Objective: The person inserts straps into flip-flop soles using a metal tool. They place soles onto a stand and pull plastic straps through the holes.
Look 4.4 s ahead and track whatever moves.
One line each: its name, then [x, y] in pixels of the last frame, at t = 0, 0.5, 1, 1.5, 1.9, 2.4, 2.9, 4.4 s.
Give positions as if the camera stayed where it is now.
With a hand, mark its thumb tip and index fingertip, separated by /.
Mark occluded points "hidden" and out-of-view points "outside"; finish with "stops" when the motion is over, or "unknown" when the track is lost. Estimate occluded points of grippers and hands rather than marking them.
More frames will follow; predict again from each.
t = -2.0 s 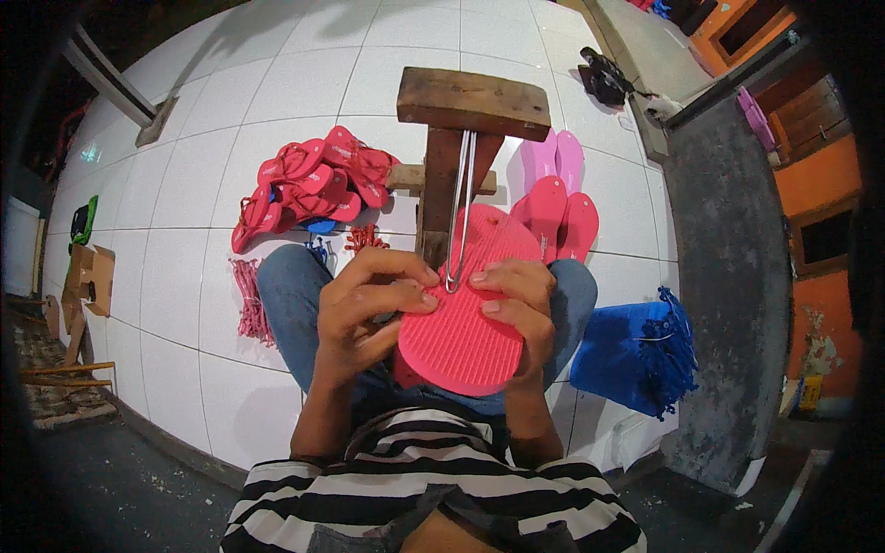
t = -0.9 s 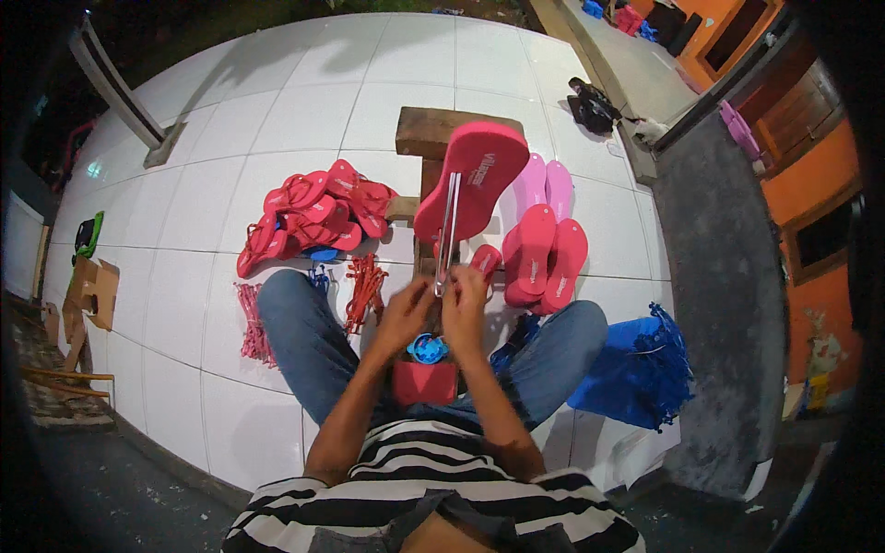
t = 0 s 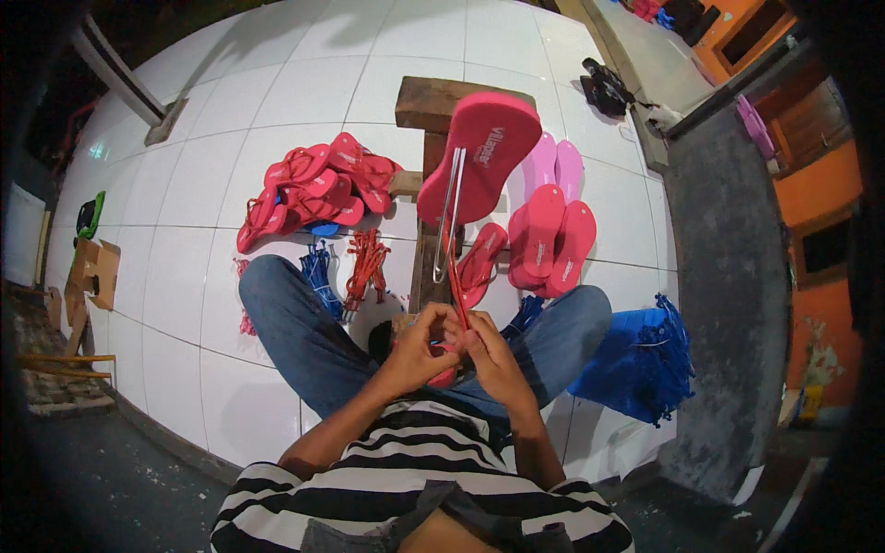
pink-red flip-flop sole: [474, 159] [474, 159] [474, 159] [474, 159] [474, 159] [474, 159] [473, 162] [477, 232]
red plastic flip-flop strap: [458, 297] [451, 289] [451, 281] [468, 273] [443, 277] [442, 278] [427, 282] hidden
left hand: [461, 352]/[458, 320] [447, 337]/[459, 307] [434, 321]/[450, 299] [400, 292]/[405, 279] [436, 281]/[434, 303] [414, 245]/[421, 232] [484, 125]/[477, 96] [466, 221]/[477, 230]
right hand: [464, 335]/[456, 320] [456, 326]/[444, 316] [469, 312]/[453, 313] [486, 310]/[482, 307] [461, 294]/[450, 273] [469, 283]/[469, 267] [443, 262]/[448, 250] [462, 246]/[463, 218]

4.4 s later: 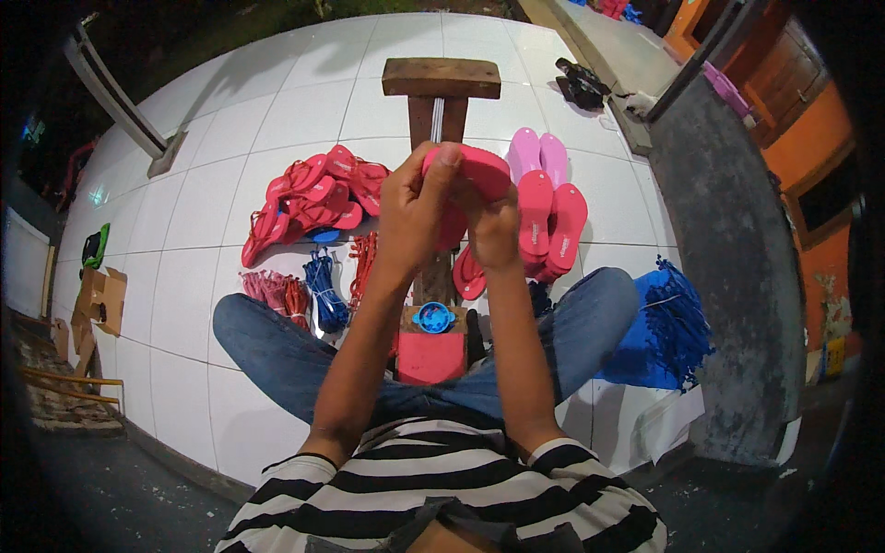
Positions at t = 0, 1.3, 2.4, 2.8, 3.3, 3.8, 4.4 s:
pink-red flip-flop sole: [465, 187] [430, 281] [410, 281] [426, 109] [425, 126] stops
red plastic flip-flop strap: hidden [439, 355] [413, 253] [404, 212] [406, 212] [431, 186] [416, 174]
left hand: [447, 152]/[461, 169] [410, 246]/[408, 233] [417, 213]/[390, 196] [439, 93]/[367, 56] [420, 269]/[424, 251] [453, 241]/[454, 215] [423, 91]/[410, 61]
right hand: [450, 190]/[448, 166] [433, 317]/[441, 310] [443, 239]/[460, 210] [458, 136]/[468, 136] [399, 312]/[396, 302] [466, 197]/[461, 194] [439, 189]/[437, 210]

